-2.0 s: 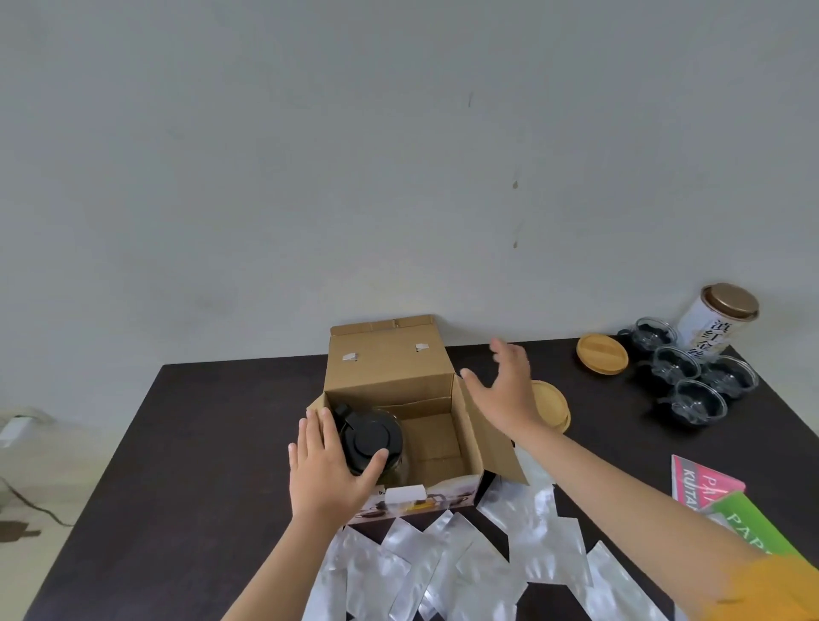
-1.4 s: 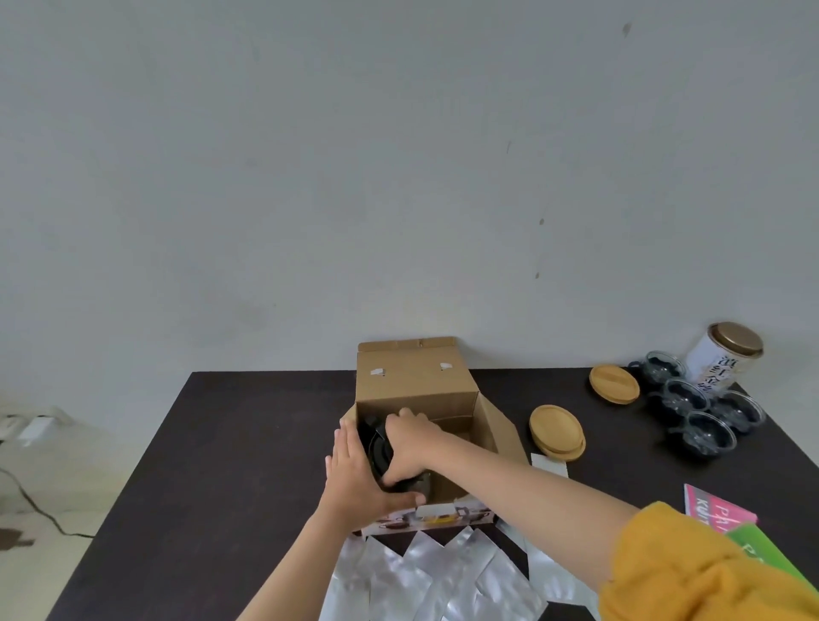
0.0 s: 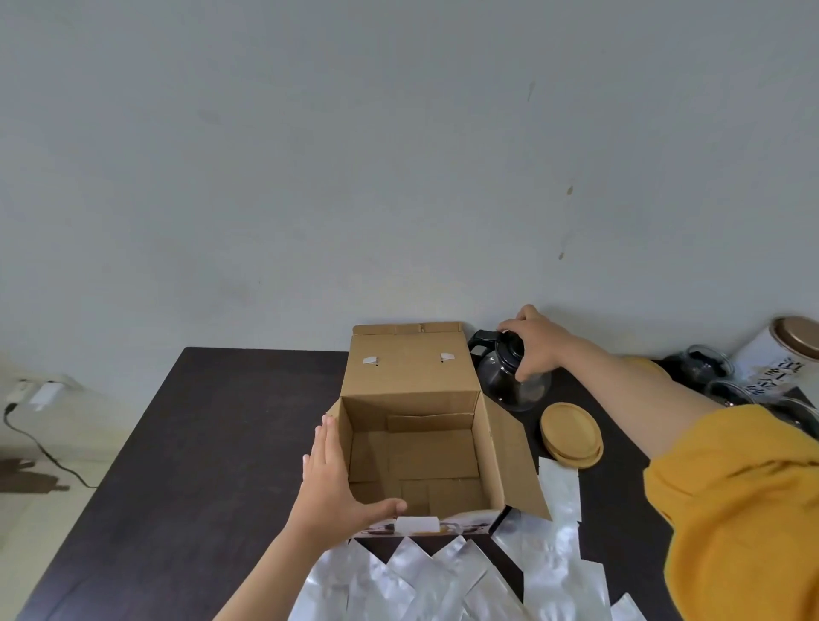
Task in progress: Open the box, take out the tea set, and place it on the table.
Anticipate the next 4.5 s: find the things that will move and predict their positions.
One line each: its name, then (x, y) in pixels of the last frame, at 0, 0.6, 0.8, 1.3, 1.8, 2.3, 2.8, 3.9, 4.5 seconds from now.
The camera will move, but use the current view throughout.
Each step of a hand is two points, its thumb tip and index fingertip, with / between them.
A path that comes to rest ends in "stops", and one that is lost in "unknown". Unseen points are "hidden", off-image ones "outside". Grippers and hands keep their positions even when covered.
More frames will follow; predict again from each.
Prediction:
red cardboard tea set box: (418, 461) (415, 458) (416, 463) (412, 469) (403, 458) (404, 459) (395, 453) (392, 465) (394, 463)
left hand: (409, 498)/(328, 410) (407, 487)/(331, 406) (386, 463)/(304, 421) (371, 481)/(325, 447) (377, 491)/(349, 453) (374, 507)/(349, 456) (376, 513)/(342, 457) (335, 501)/(302, 461) (338, 497)/(307, 463)
right hand: (517, 381)/(499, 327) (522, 415)/(547, 392) (539, 497)/(552, 510) (568, 506)/(534, 488) (520, 484)/(504, 470) (472, 391)/(475, 396) (431, 369)/(461, 360) (451, 500)/(451, 454) (451, 499)/(451, 459)

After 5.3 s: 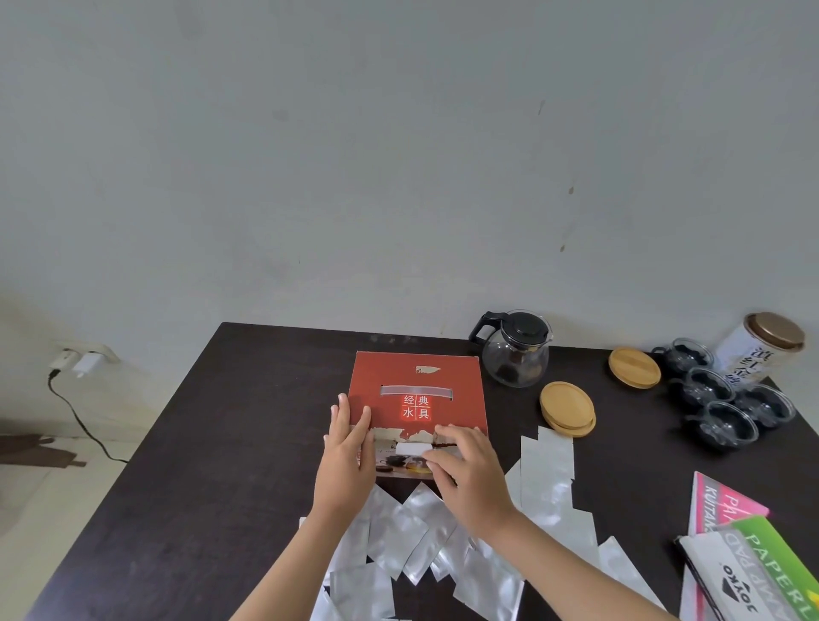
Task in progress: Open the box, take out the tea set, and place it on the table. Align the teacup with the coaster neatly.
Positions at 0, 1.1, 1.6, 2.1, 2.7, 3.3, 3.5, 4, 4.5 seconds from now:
red cardboard tea set box: (417, 412) (414, 397) (405, 347) (403, 344) (373, 345) stops
round bamboo coaster: (567, 405) (567, 405) (567, 405) (567, 405) (547, 391) (600, 396) (625, 408) (627, 416) (627, 416)
left hand: (370, 435)/(367, 405) (365, 405)/(360, 395) (366, 343)/(352, 337) (392, 366)/(360, 345) (467, 420)/(425, 403) (484, 430)/(440, 408) stops
right hand: (431, 463)/(428, 454) (428, 427)/(480, 379) (418, 360)/(449, 322) (442, 378)/(468, 335) (520, 398)/(558, 370) (578, 397)/(618, 376) (599, 408)/(635, 389) (610, 382)/(633, 364) (602, 375)/(632, 350)

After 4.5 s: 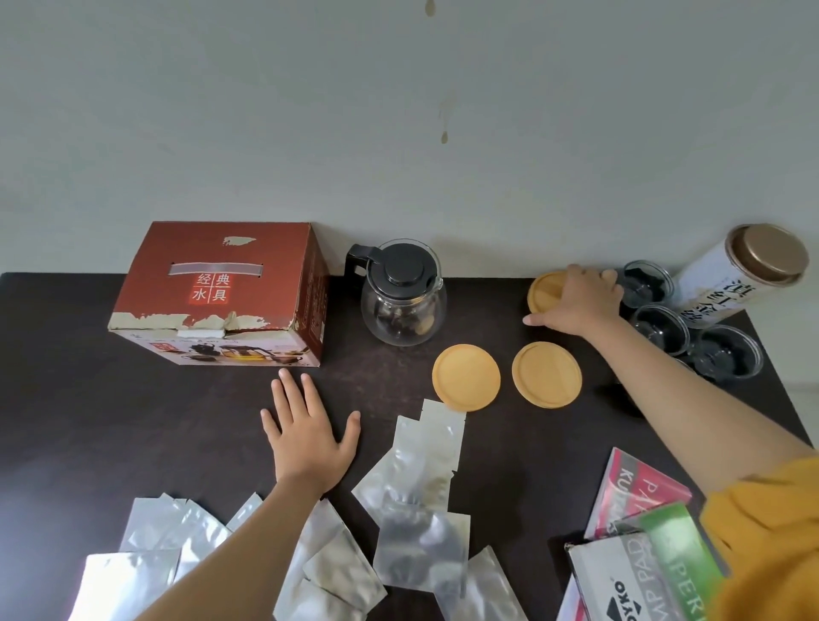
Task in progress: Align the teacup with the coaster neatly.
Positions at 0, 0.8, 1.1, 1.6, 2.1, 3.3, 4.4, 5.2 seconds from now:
round bamboo coaster with darker stripe: (554, 293) (485, 305) stops
glass teacup with black handle: (644, 284) (644, 284) (641, 282) (636, 277) (525, 280) (493, 295) stops
glass teacup with black handle: (659, 330) (659, 330) (659, 330) (659, 330) (659, 330) (648, 325) (579, 295) (583, 294)
right hand: (523, 320)/(569, 281) (471, 310)/(501, 283) (589, 281)/(621, 274) (620, 303)/(647, 293) (505, 302)/(539, 268) (619, 346)/(653, 317) (551, 332)/(590, 280) (631, 384)/(703, 392)

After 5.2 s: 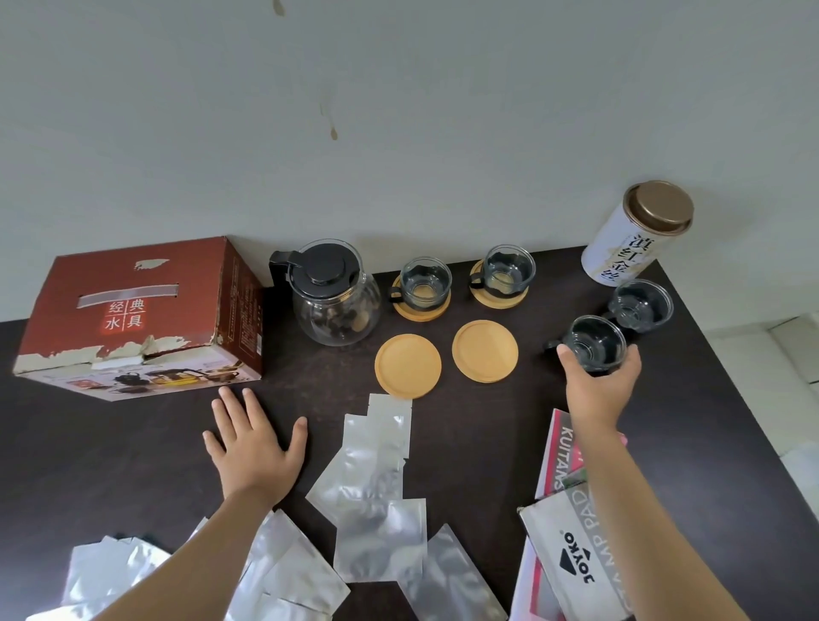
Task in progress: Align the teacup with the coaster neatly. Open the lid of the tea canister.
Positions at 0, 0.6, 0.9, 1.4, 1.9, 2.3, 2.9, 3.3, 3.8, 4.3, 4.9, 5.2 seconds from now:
glass teacup with black handle: (594, 344) (455, 362) (414, 358) (413, 353) stops
glass teacup with black handle: (639, 307) (639, 307) (639, 307) (639, 307) (639, 307) (639, 307) (617, 319) (515, 334) (493, 338) (502, 338) stops
left hand: (299, 417)/(245, 392) (299, 417)/(244, 392) (298, 418)/(244, 393) (299, 418)/(245, 393) (297, 417)/(243, 393) (298, 418)/(244, 394) (298, 418)/(245, 394) (299, 419)/(245, 394) (297, 418)/(244, 394) (298, 418)/(244, 393) (293, 417)/(257, 397) (391, 378)/(377, 356)
right hand: (560, 346)/(625, 344) (423, 378)/(474, 353) (381, 373)/(434, 346) (380, 382)/(451, 342) (457, 368)/(527, 338) (593, 307)/(674, 334) (585, 303)/(641, 321) (482, 331)/(537, 325) (452, 360)/(536, 331) (466, 365)/(536, 338) (490, 405)/(574, 377) (564, 350)/(633, 316)

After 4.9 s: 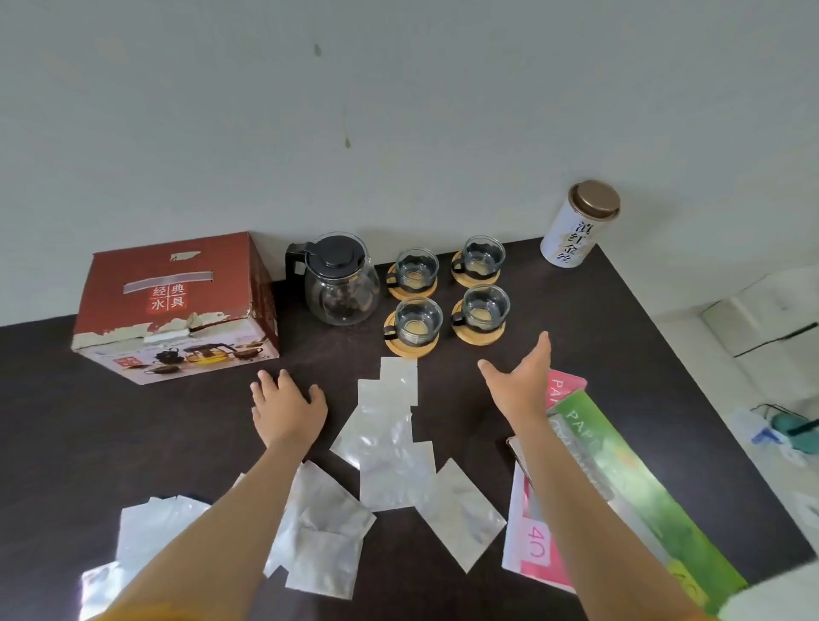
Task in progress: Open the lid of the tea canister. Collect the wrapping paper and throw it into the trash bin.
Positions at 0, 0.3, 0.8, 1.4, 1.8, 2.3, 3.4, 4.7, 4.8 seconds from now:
white tea canister: (576, 229) (576, 229) (576, 234) (554, 231) (536, 235) (545, 231) (538, 240) stops
round bronze canister lid: (595, 198) (595, 198) (601, 197) (622, 190) (562, 297) (557, 299) stops
bunch of silver foil wrappers: (326, 510) (326, 510) (326, 510) (326, 510) (326, 510) (326, 510) (288, 510) (290, 537) (288, 536)
left hand: (313, 384)/(278, 371) (402, 335)/(389, 320) (603, 253)/(554, 221) (597, 231)/(556, 209) (575, 238)/(530, 214) (580, 241)/(523, 215) outside (246, 583)/(192, 545) (236, 576)/(172, 541)
right hand: (480, 359)/(544, 332) (535, 304)/(583, 276) (596, 209)/(617, 193) (612, 193)/(644, 171) (550, 311)/(576, 275) (544, 314)/(576, 279) (406, 572)/(441, 520) (337, 518)/(362, 469) (352, 479)/(378, 433)

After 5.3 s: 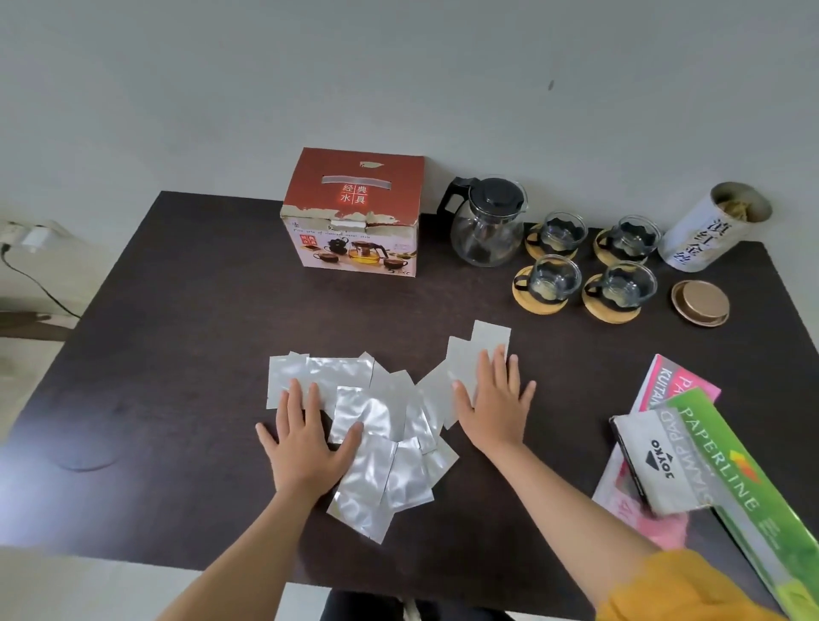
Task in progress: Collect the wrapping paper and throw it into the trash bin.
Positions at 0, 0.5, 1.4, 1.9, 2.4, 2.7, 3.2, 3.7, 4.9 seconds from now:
bunch of silver foil wrappers: (384, 423) (379, 427) (395, 405) (378, 427) (367, 430) (354, 436) (359, 436) (364, 425) (442, 417)
left hand: (359, 423)/(311, 383) (368, 434)/(325, 378) (360, 493)/(326, 409) (363, 483)/(322, 406) (363, 489)/(317, 408) (364, 492)/(312, 406) (365, 504)/(306, 405) (337, 463)/(295, 401) (410, 452)/(410, 422)
right hand: (460, 377)/(487, 351) (413, 483)/(462, 404) (432, 362)/(470, 342) (386, 403)/(432, 364) (375, 403)/(414, 361) (337, 423)/(357, 381) (347, 425)/(370, 382) (346, 454)/(400, 402) (432, 456)/(456, 430)

